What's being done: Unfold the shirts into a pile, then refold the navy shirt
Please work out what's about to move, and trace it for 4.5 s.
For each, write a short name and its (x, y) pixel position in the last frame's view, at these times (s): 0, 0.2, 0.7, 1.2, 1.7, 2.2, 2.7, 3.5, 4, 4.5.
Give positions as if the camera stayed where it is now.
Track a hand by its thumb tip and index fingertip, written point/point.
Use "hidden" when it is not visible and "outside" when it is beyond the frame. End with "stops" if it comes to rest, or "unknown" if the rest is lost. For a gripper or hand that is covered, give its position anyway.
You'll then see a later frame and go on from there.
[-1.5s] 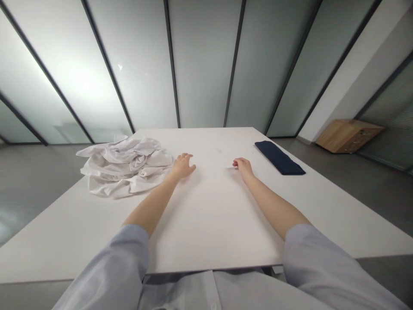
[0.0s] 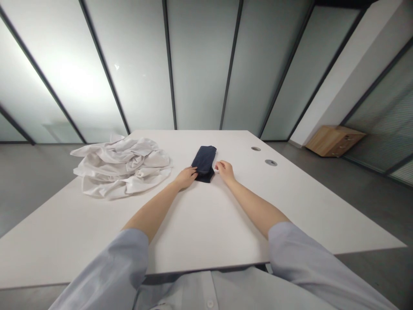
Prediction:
navy shirt: (204, 163) (201, 168) (196, 167) (203, 175) (207, 174) (211, 176) (211, 176) (217, 168) (211, 172) (202, 174)
left hand: (197, 173)/(199, 173) (185, 163)/(189, 163) (179, 164)/(175, 152) (195, 173)/(190, 172) (172, 162)/(168, 153) (190, 170)/(189, 159) (197, 179)/(204, 164) (185, 166)/(186, 164) (207, 186)/(206, 171) (195, 175)/(200, 166)
right hand: (217, 163)/(214, 169) (220, 162)/(217, 167) (203, 172)/(204, 172) (210, 173)/(211, 170) (217, 167)/(220, 169) (230, 167)/(230, 166) (203, 183)/(201, 185) (234, 159)/(237, 163) (214, 163)/(211, 167) (232, 153)/(224, 160)

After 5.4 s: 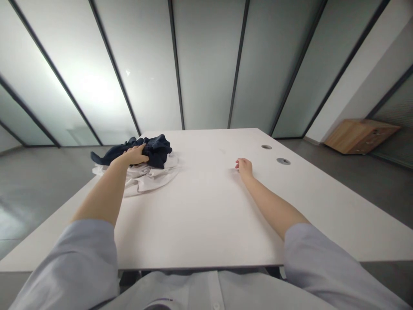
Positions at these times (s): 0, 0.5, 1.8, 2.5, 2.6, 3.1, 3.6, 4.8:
left hand: (148, 160)/(145, 146) (195, 159)/(196, 155) (207, 178)/(197, 167) stops
right hand: (238, 161)/(236, 163) (233, 163)/(234, 165) (219, 177)/(225, 166) unknown

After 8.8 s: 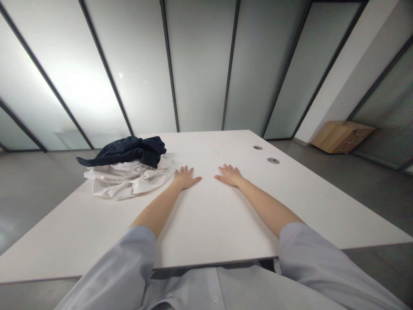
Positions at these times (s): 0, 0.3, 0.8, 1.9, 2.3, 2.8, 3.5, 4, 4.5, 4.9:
navy shirt: (127, 152) (127, 152) (127, 152) (130, 151) (157, 155) (204, 175) (218, 170) (213, 169) (212, 163) (211, 166)
left hand: (201, 178)/(192, 168) (201, 178)/(192, 168) (198, 176)/(192, 170) (146, 150)/(148, 149) (192, 163)/(196, 162) (211, 184)/(214, 188) (203, 177)/(202, 167) (187, 172)/(187, 169) unknown

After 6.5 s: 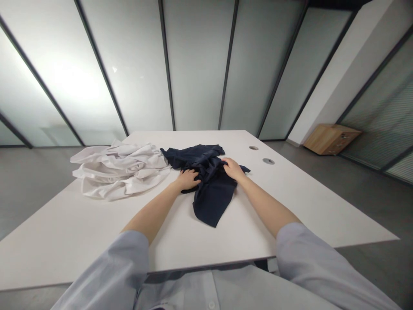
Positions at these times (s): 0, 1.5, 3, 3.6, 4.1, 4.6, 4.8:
navy shirt: (208, 176) (211, 187) (211, 191) stops
left hand: (201, 181)/(200, 176) (202, 181)/(198, 173) (194, 164)/(187, 162) (195, 174)/(190, 167) stops
right hand: (224, 165)/(218, 161) (221, 165)/(225, 162) (217, 173)/(219, 165) (217, 171)/(219, 165) (233, 161)/(233, 159) (243, 159)/(252, 160) (244, 161)/(249, 160)

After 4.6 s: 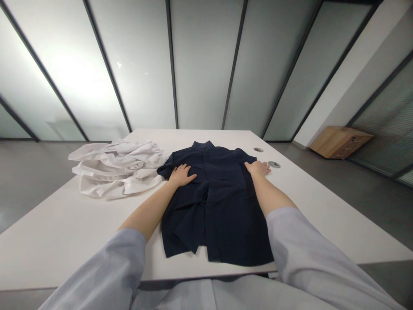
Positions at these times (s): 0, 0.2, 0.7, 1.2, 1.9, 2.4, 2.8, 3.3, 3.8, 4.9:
left hand: (196, 175)/(191, 167) (195, 175)/(190, 167) (195, 175)/(190, 167) (195, 175)/(190, 167) (182, 165)/(182, 159) (164, 164)/(164, 159) (169, 159)/(165, 157) (171, 148)/(169, 148) (194, 169)/(192, 163) (177, 168)/(177, 166)
right hand: (246, 161)/(256, 162) (248, 163)/(252, 162) (228, 158)/(228, 155) (224, 164)/(230, 160) (226, 164)/(226, 163) (226, 165)/(225, 165) (225, 165)/(224, 166) (225, 165)/(224, 166) (223, 167)/(223, 164) (220, 169)/(223, 164)

